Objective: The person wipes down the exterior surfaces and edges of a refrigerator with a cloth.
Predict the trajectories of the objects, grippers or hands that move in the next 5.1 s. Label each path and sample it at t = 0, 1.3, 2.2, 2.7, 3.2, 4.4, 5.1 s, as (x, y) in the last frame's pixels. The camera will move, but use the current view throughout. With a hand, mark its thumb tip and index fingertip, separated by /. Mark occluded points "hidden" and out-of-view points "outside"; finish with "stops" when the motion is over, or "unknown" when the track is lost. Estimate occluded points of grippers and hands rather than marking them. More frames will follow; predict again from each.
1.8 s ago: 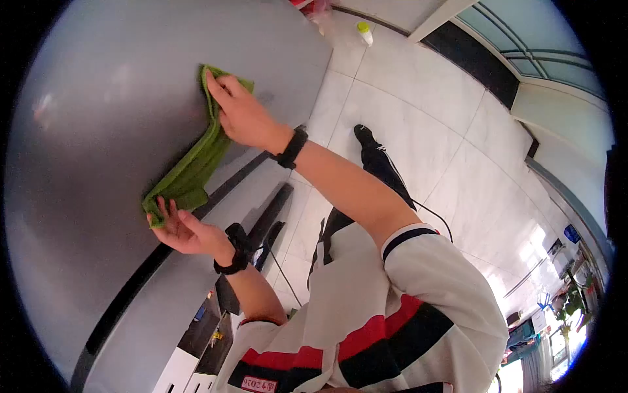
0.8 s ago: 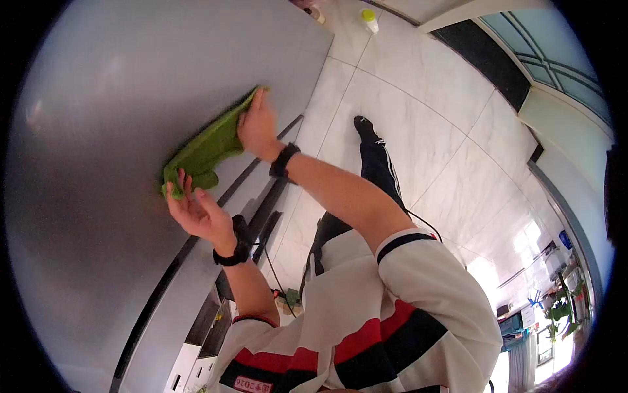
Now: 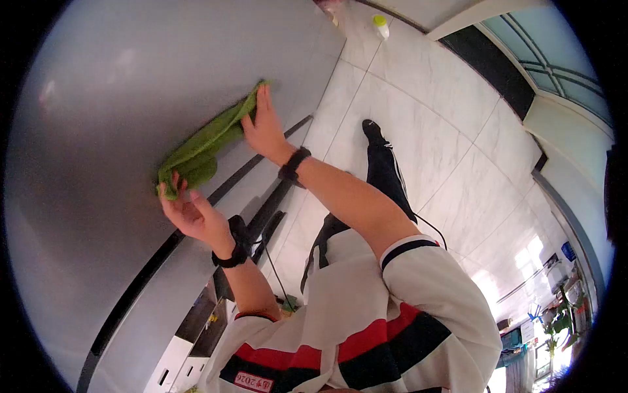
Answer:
green cleaning cloth: (208, 141) (196, 232) (178, 202) (214, 177) (189, 240) (175, 266) (165, 285)
left hand: (190, 190)/(162, 184) (208, 270)/(188, 268) (184, 251)/(159, 254) (215, 229)/(189, 222) (204, 276)/(181, 274) (181, 293)/(159, 293) (179, 301)/(158, 305)
right hand: (243, 117)/(263, 84) (179, 207)/(182, 164) (167, 183)/(166, 131) (221, 131)/(247, 97) (169, 216)/(170, 177) (166, 236)/(152, 214) (157, 265)/(128, 268)

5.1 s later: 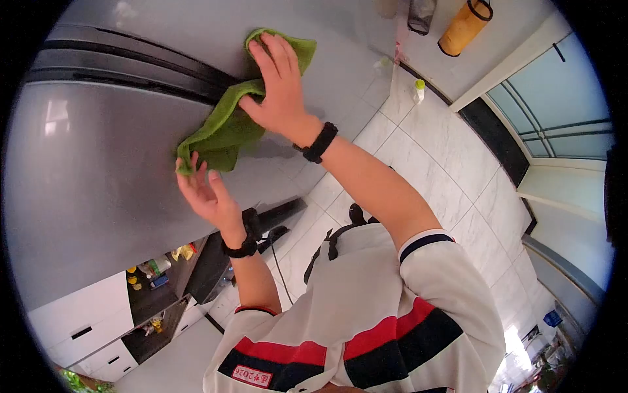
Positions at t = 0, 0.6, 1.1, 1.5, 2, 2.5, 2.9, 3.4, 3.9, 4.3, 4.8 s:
green cleaning cloth: (232, 120) (245, 129) (261, 127) (293, 130) (220, 171) (261, 167) (302, 157) (208, 176) (213, 193) (235, 194) (257, 170)
left hand: (210, 171)/(178, 159) (219, 164)/(198, 150) (235, 163)/(221, 151) (278, 166)/(274, 154) (198, 206)/(182, 198) (242, 190)/(235, 180) (282, 179)/(275, 168) (188, 217)/(159, 217) (189, 231)/(167, 228) (211, 226)/(195, 215) (230, 200)/(214, 190)
right hand: (243, 96)/(253, 46) (269, 108)/(269, 72) (262, 100)/(296, 55) (298, 114)/(310, 84) (235, 134)/(231, 116) (277, 143)/(271, 138) (318, 141)/(318, 136) (238, 134)/(235, 122) (227, 170)/(230, 143) (261, 177)/(279, 154) (281, 152)/(302, 132)

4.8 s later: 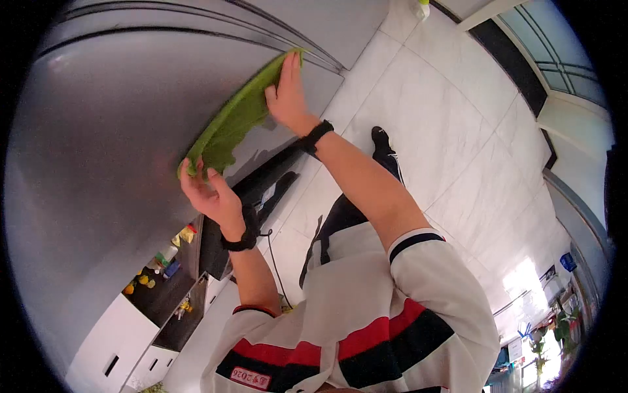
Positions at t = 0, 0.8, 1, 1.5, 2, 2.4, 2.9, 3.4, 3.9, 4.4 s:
green cleaning cloth: (238, 116) (243, 138) (249, 128) (235, 147) (235, 147) (235, 148) (228, 147) (231, 141) (228, 150) (205, 169)
left hand: (208, 170)/(183, 163) (218, 185)/(197, 173) (223, 182)/(202, 168) (211, 193)/(187, 181) (211, 194)/(187, 182) (213, 192)/(187, 181) (200, 207)/(175, 197) (203, 197)/(178, 186) (205, 197)/(180, 186) (192, 209)/(164, 199)
right hand: (268, 85)/(293, 54) (273, 117)/(288, 87) (280, 100)/(297, 71) (258, 130)/(256, 96) (264, 115)/(269, 80) (267, 120)/(269, 87) (263, 111)/(275, 78) (268, 104)/(278, 71) (268, 111)/(274, 80) (208, 120)/(193, 89)

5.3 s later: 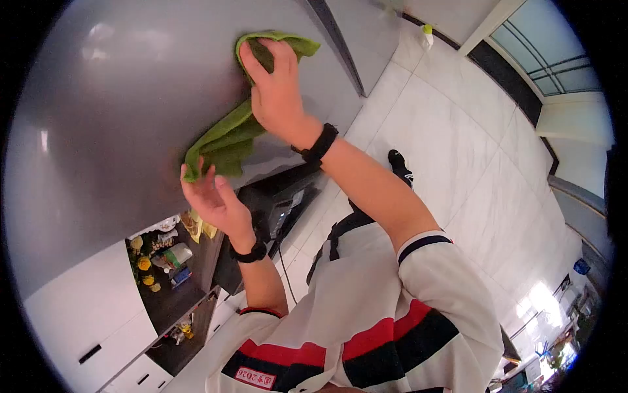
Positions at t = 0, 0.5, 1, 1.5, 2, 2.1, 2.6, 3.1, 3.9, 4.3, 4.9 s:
green cleaning cloth: (238, 123) (206, 133) (208, 130) (210, 107) (204, 110) (205, 114) (183, 105) (176, 67) (187, 27) (130, 17) (106, 44)
left hand: (216, 176)/(182, 167) (185, 194)/(152, 189) (181, 182)/(148, 179) (191, 175)/(156, 171) (188, 173)/(158, 164) (187, 173)/(156, 163) (189, 174)/(158, 161) (159, 171)/(124, 166) (156, 134)/(119, 136) (124, 138)/(81, 148) (129, 171)/(86, 181)
right hand: (257, 80)/(239, 49) (215, 96)/(193, 62) (223, 109)/(195, 80) (191, 55)/(168, 21) (183, 56)/(164, 14) (188, 56)/(173, 12) (150, 48)/(119, 14) outside unknown

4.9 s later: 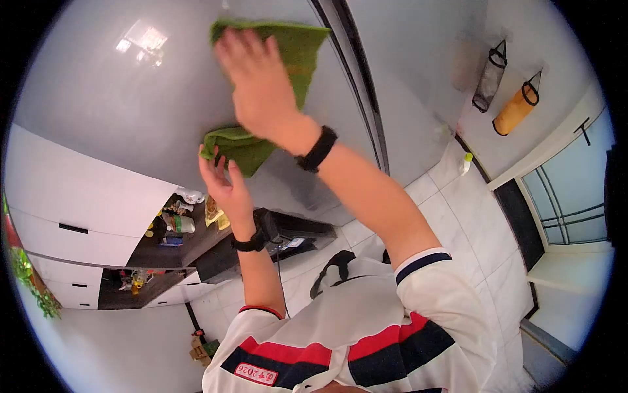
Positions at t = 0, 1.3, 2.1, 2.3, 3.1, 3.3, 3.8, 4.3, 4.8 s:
green cleaning cloth: (260, 98) (182, 144) (295, 136) (296, 134) (294, 112) (294, 109) (298, 111) (320, 157) (286, 169)
left hand: (230, 162)/(202, 146) (185, 202)/(166, 194) (246, 175)/(228, 158) (254, 175)/(237, 156) (254, 161)/(232, 144) (253, 160)/(231, 141) (256, 157)/(234, 138) (286, 178)/(272, 159) (256, 193)/(240, 177)
right hand: (235, 84)/(222, 46) (144, 168)/(116, 151) (319, 105)/(344, 82) (321, 95)/(347, 71) (300, 62)/(318, 26) (301, 63)/(315, 29) (298, 57)/(318, 19) (336, 141)/(361, 122) (292, 147)/(312, 123)

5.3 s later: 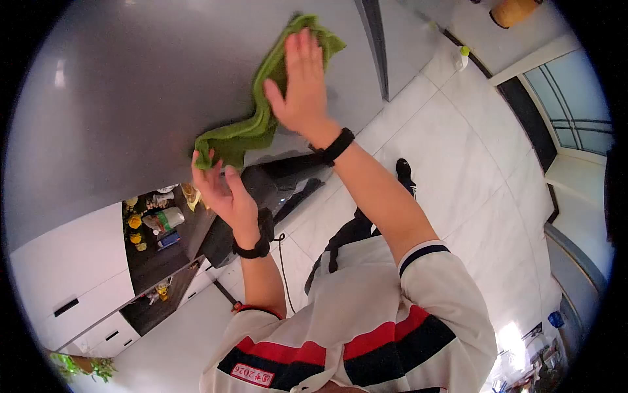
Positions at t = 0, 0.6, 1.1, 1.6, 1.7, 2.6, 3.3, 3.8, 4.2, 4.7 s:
green cleaning cloth: (261, 113) (268, 123) (261, 125) (268, 119) (270, 122) (303, 93) (219, 161) (272, 145) (290, 131) (314, 104)
left hand: (227, 165)/(196, 152) (230, 170)/(200, 153) (231, 167)/(201, 150) (235, 160)/(206, 142) (239, 160)/(210, 140) (267, 128)/(238, 105) (209, 192)/(180, 179) (238, 177)/(219, 162) (244, 167)/(227, 153) (277, 136)/(258, 121)
right hand: (265, 83)/(290, 37) (276, 83)/(286, 48) (278, 94)/(277, 60) (286, 93)/(285, 57) (289, 105)/(283, 73) (333, 75)/(345, 43) (228, 176)/(203, 163) (294, 121)/(317, 93) (317, 113)/(328, 80) (340, 97)/(362, 68)

